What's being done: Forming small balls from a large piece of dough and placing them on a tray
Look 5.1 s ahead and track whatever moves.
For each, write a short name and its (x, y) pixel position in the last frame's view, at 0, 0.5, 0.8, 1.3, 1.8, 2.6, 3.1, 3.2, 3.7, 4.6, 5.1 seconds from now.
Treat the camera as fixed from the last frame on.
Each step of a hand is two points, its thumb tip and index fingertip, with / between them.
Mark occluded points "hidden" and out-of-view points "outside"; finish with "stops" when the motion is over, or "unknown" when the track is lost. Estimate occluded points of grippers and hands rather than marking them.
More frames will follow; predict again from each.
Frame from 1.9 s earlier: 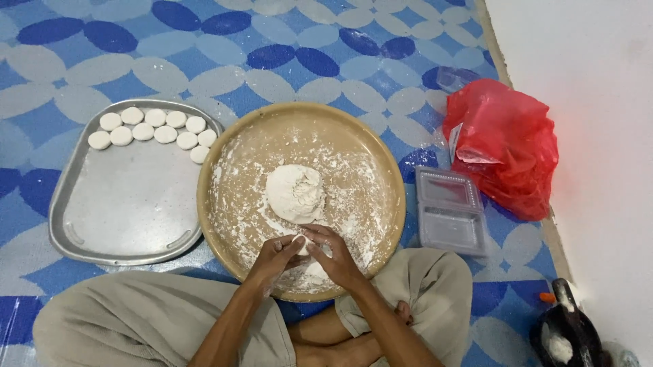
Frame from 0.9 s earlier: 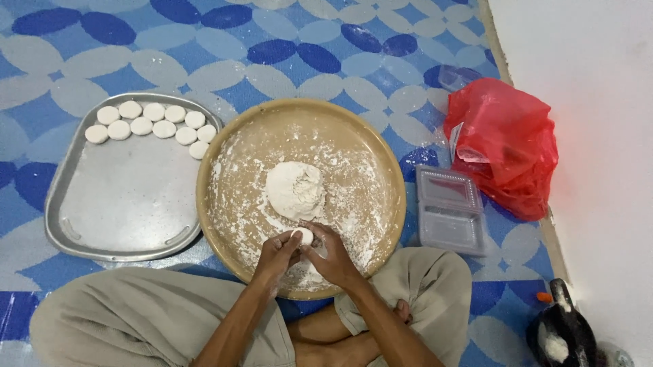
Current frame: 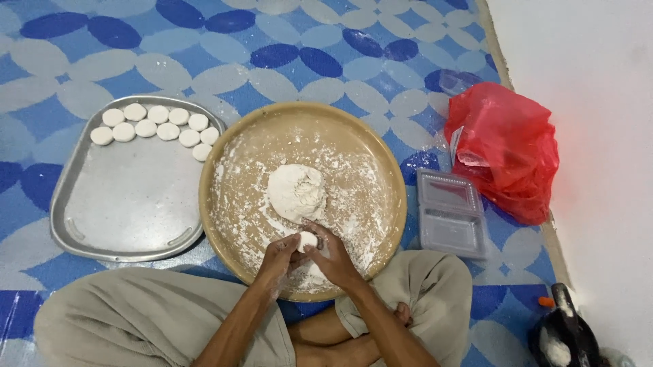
left hand: (296, 236)/(302, 236) (300, 237)/(302, 237) (303, 238)/(302, 239) (306, 236)/(307, 243) (297, 225)/(308, 239) (300, 234)/(307, 234) (299, 234)/(307, 235) (299, 237)/(307, 235) (311, 246)/(310, 238) (312, 241)/(316, 243) (303, 238)/(310, 236)
right hand: (308, 244)/(308, 226) (309, 246)/(305, 230) (307, 249)/(303, 233) (298, 259)/(301, 246) (298, 259)/(299, 237) (303, 253)/(308, 230) (297, 263)/(301, 231) (299, 264)/(301, 234) (300, 256)/(307, 233) (303, 253)/(307, 232) (306, 251)/(304, 232)

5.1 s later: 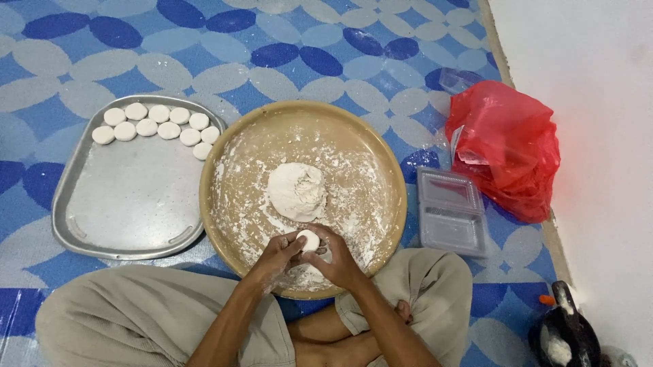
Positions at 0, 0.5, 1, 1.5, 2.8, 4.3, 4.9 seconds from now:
right hand: (306, 250)/(304, 231) (311, 247)/(304, 226) (317, 239)/(306, 225) (309, 247)/(307, 228) (311, 244)/(305, 231) (302, 255)/(310, 231) (300, 255)/(308, 232)

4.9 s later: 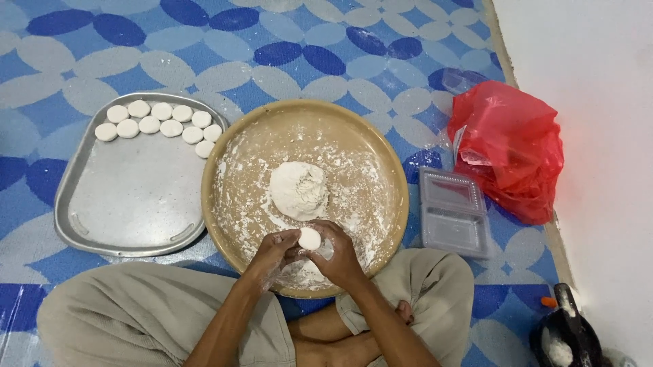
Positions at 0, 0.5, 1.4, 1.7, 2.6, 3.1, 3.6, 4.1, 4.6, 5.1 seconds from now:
flat white dough disc: (309, 239) (312, 246) (310, 242) (309, 243) (169, 160) (182, 149) (187, 154) (185, 149) (185, 152) (184, 155)
left hand: (297, 233)/(303, 235) (313, 246)/(315, 243) (300, 235)/(308, 237) (307, 244)/(308, 237) (170, 155)/(168, 158) (174, 152)/(170, 132) (175, 158)/(184, 147) (188, 166)/(181, 140) (195, 171)/(181, 140) (184, 158)/(177, 119)
right hand: (301, 253)/(309, 229) (294, 258)/(305, 223) (299, 260)/(307, 232) (301, 256)/(308, 231) (316, 245)/(318, 221) (322, 243)/(320, 224) (320, 240)/(320, 223) (319, 238)/(319, 221) (316, 236)/(316, 217) (298, 194)/(315, 162)

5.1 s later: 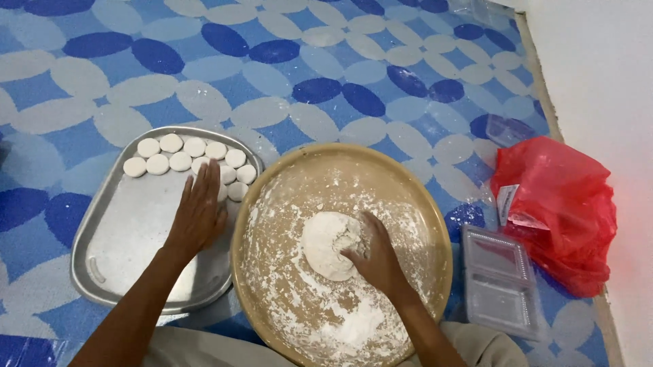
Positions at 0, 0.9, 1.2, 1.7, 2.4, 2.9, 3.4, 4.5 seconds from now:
small irregular piece of dough: hidden hidden (359, 210) (379, 231) (406, 260) (387, 274) (414, 290) (412, 282)
left hand: (222, 208)/(218, 167) (339, 278)/(336, 230) (342, 280)/(334, 231) (341, 273)/(335, 232) (330, 267)/(333, 230) (313, 272)/(319, 246) (330, 307)/(333, 284) (324, 303)/(334, 283)
right hand: (343, 254)/(362, 217) (346, 226)/(345, 211) (358, 214)/(360, 201) (386, 219)/(378, 216) (424, 239)/(408, 246) (398, 266)/(393, 261) (435, 268)/(417, 276) (432, 266)/(409, 256)

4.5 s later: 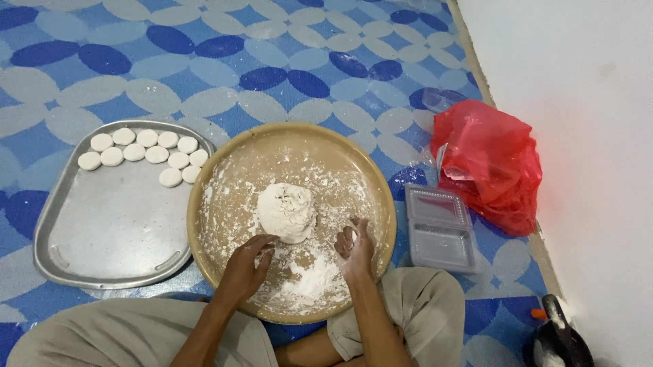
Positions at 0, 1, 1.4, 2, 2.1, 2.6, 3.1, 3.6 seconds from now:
small irregular piece of dough: (353, 236) (339, 245) (347, 245) (347, 251) (344, 252) (343, 252) (319, 253) (330, 255)
left hand: (269, 257)/(277, 239) (269, 257)/(274, 240) (270, 238)/(274, 220) (280, 195)/(282, 188) (279, 194)/(282, 188) (268, 186)/(266, 181) (309, 257)/(318, 246) (327, 273)/(322, 235)
right hand: (368, 219)/(350, 215) (345, 225)/(342, 221) (360, 220)/(344, 222) (349, 238)/(348, 231) (346, 237)/(346, 232) (344, 240)/(343, 235) (333, 239)/(324, 237) (323, 249)/(322, 243)

